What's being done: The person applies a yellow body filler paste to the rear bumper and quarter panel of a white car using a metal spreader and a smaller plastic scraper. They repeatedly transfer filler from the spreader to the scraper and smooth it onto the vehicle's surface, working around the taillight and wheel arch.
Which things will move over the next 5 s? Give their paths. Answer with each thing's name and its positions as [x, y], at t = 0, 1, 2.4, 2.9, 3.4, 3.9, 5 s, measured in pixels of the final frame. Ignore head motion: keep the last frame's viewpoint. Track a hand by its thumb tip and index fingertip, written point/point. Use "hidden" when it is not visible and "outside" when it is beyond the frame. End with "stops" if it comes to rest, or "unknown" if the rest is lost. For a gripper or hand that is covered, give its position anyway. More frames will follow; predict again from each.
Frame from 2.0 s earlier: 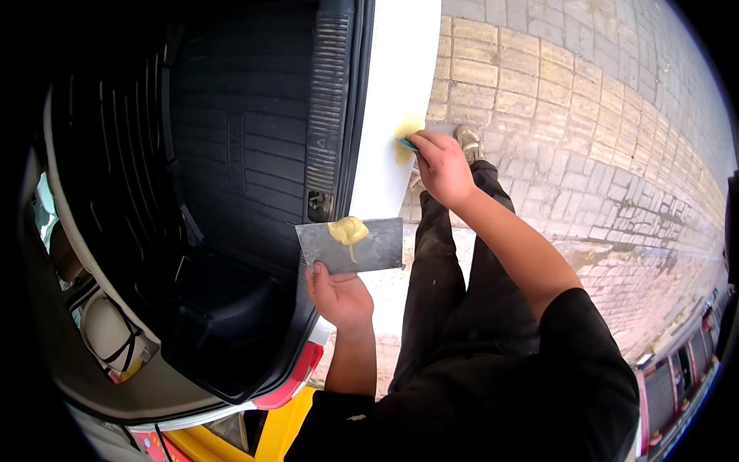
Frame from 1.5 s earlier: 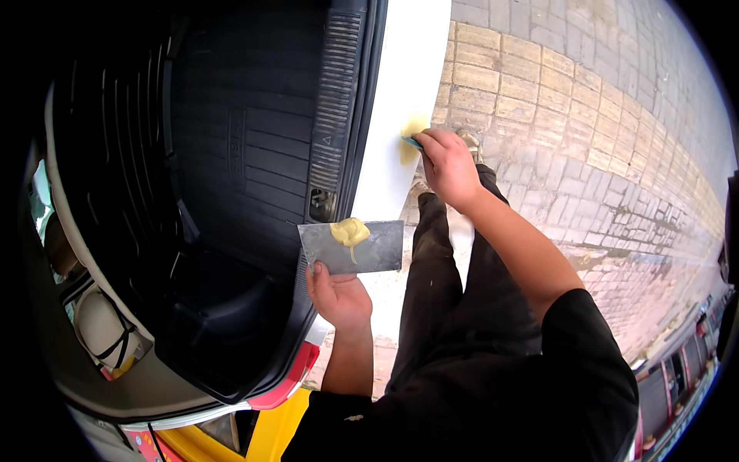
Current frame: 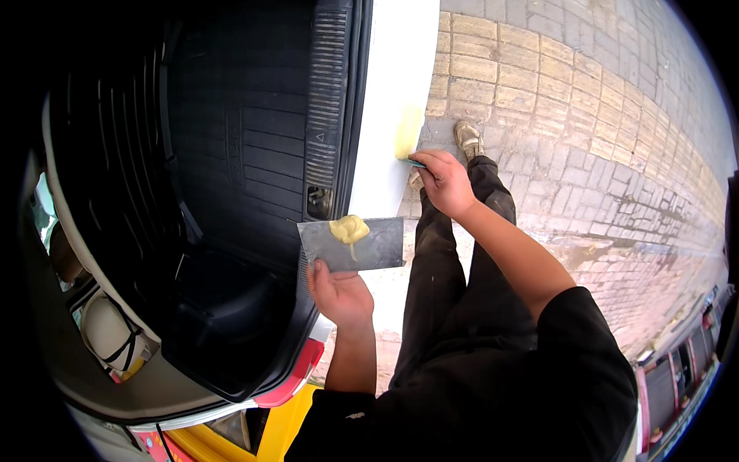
rectangular metal spreader: [352, 245] [356, 251] [481, 335] [490, 368] [430, 377] [420, 394] [434, 362]
teal plastic scraper: [413, 163] [411, 90] [485, 304] [482, 318] [444, 339] [431, 359] [482, 308]
left hand: [316, 263]/[319, 243] [320, 271]/[323, 251] [426, 332]/[452, 302] [445, 354]/[467, 334] [409, 363]/[430, 351] [399, 375]/[415, 368] [401, 370]/[406, 350]
right hand: [423, 161]/[418, 151] [422, 104]/[415, 94] [465, 317]/[460, 295] [476, 319]/[473, 318] [442, 340]/[439, 337] [431, 358]/[432, 358] [488, 313]/[489, 295]

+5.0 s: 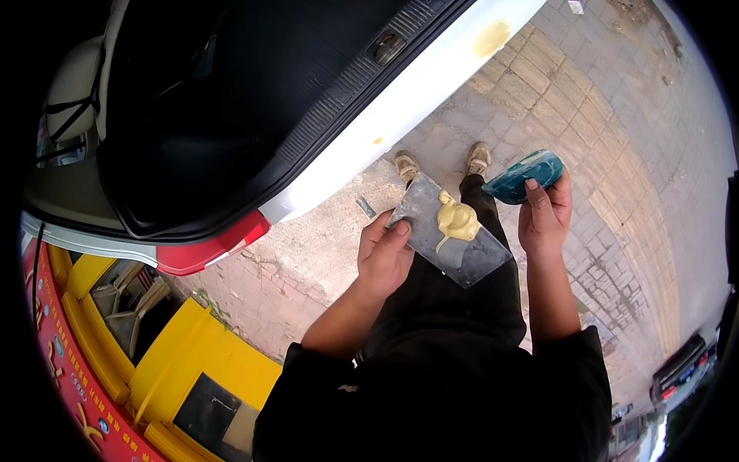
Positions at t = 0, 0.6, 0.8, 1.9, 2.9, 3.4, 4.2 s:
rectangular metal spreader: [448, 231] [431, 193] [434, 196] [394, 186] [394, 179] [385, 168] [383, 150]
teal plastic scraper: [525, 177] [474, 208] [508, 193] [446, 201] [469, 165] [421, 178] [431, 172]
left hand: [398, 228]/[417, 202] [403, 226]/[409, 199] [428, 226]/[426, 206] [400, 212]/[392, 207] [399, 209]/[398, 205] [387, 199]/[386, 196] [346, 196]/[367, 158]
right hand: [531, 183]/[538, 160] [487, 220]/[481, 197] [504, 201]/[508, 179] [471, 212]/[445, 186] [469, 176]/[462, 154] [457, 187]/[434, 165] [454, 188]/[427, 152]

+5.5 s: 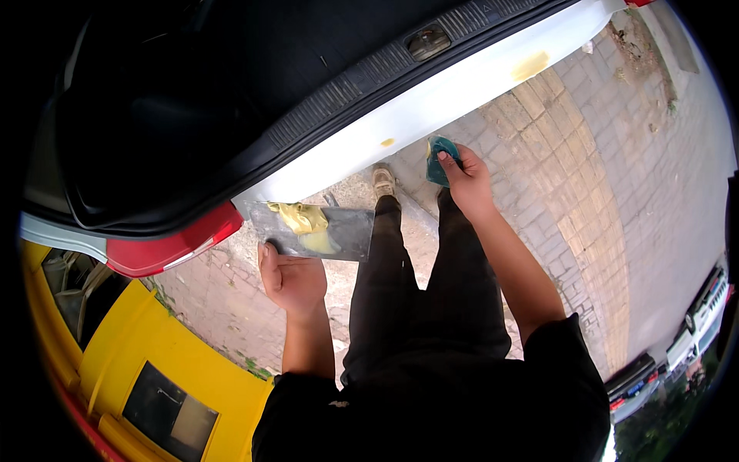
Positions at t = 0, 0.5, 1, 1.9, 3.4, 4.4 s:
rectangular metal spreader: [314, 231] [297, 239] [287, 233] [294, 231] [294, 240] [295, 239]
teal plastic scraper: [441, 161] [395, 145] [399, 144] [391, 154] [406, 155] [387, 143]
left hand: [265, 248]/[270, 216] [252, 233]/[266, 206] [247, 224]/[260, 199] [253, 224]/[267, 199] [255, 232]/[269, 208] [255, 231]/[270, 207]
right hand: [440, 154]/[437, 150] [398, 154]/[400, 141] [398, 156]/[400, 140] [389, 159]/[391, 148] [402, 156]/[408, 148] [387, 153]/[391, 143]

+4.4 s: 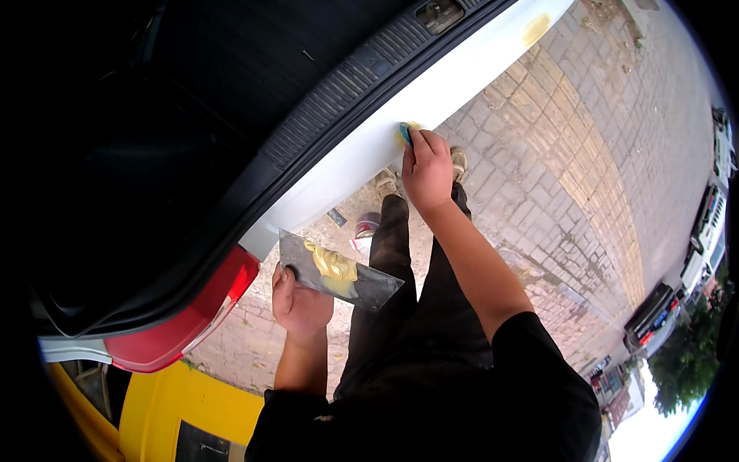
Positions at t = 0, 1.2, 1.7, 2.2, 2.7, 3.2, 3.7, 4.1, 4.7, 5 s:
rectangular metal spreader: [337, 273] [343, 274] [353, 276] [442, 273] [479, 332] [512, 423] outside outside outside outside
teal plastic scraper: [406, 134] [441, 137] [403, 177] [451, 239] [496, 294] [542, 398] [548, 445] outside outside [285, 454]
left hand: [283, 276]/[294, 242] [287, 278]/[299, 244] [298, 276]/[312, 243] [398, 273]/[418, 256] [439, 331]/[457, 309] [484, 420]/[502, 414] outside outside outside [220, 461]/outside
right hand: [409, 145]/[412, 132] [435, 138]/[437, 129] [401, 178]/[400, 170] [438, 267]/[440, 234] [485, 304]/[487, 288] [530, 402]/[540, 397] [523, 446]/[530, 443] outside/[483, 461] outside [286, 455]/[291, 455]

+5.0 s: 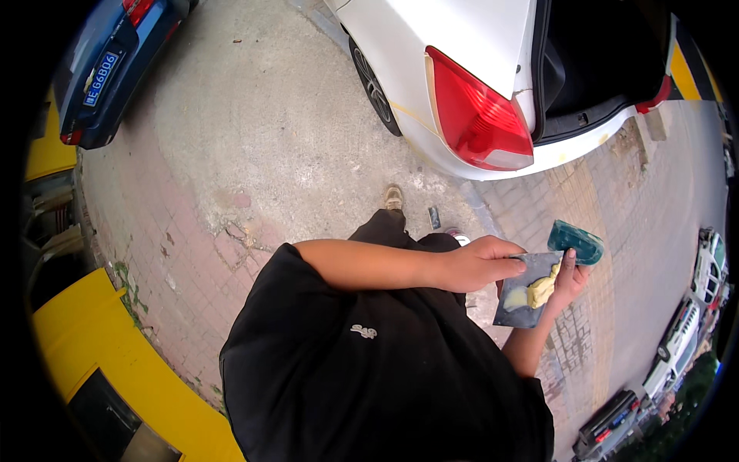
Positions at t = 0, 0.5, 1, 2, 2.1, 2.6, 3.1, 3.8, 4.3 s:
rectangular metal spreader: [529, 290] [489, 299] [466, 260] [411, 95] [403, 87] [349, 67] [349, 65] [342, 66] [331, 71]
teal plastic scraper: [575, 243] [512, 354] [469, 313] [336, 156] [346, 144] [390, 124] [389, 119] [391, 104] [394, 115]
left hand: [522, 266]/[528, 275] [477, 273]/[486, 278] [450, 225]/[463, 232] [431, 63]/[436, 86] [426, 60]/[430, 83] [379, 50]/[374, 65] [379, 50]/[372, 63] [372, 50]/[367, 64] [362, 56]/[355, 68]
right hand: [570, 252]/[577, 243] [510, 354]/[520, 351] [446, 327]/[477, 320] [340, 159]/[346, 159] [352, 147]/[357, 146] [391, 123]/[395, 127] [390, 115]/[395, 120] [390, 106]/[395, 110] [394, 115]/[400, 119]

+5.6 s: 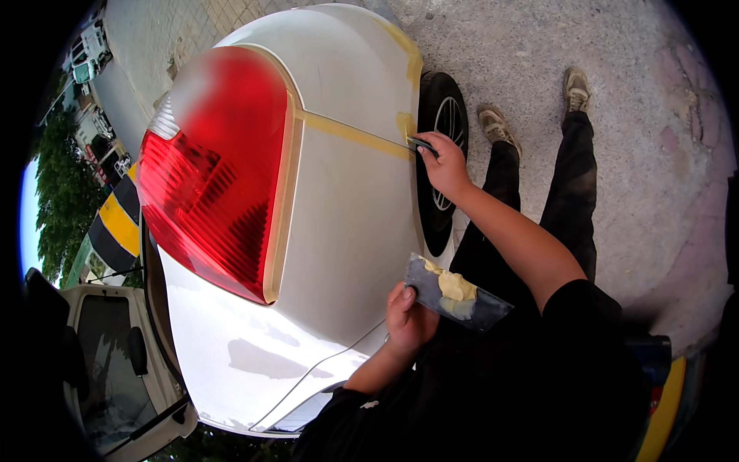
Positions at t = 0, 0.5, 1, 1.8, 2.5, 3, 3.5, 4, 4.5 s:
rectangular metal spreader: [456, 293] [460, 294] [470, 293] [519, 233] [642, 274] [620, 376] [623, 58] [509, 52] [509, 66]
teal plastic scraper: [423, 146] [419, 141] [416, 146] [522, 186] [621, 192] [556, 78] outside outside [461, 36]
left hand: [402, 292]/[427, 272] [407, 293]/[431, 274] [419, 291]/[443, 274] [467, 235]/[490, 212] [564, 251]/[603, 209] [501, 256]/[570, 220] [494, 16]/outside [474, 43]/[477, 30] [476, 67]/[476, 56]
right hand: [421, 145]/[418, 134] [421, 141]/[415, 132] [426, 147]/[416, 140] [518, 206]/[516, 171] [619, 212]/[617, 175] [571, 113]/[526, 39] outside [464, 3]/outside [465, 36]/[460, 32]

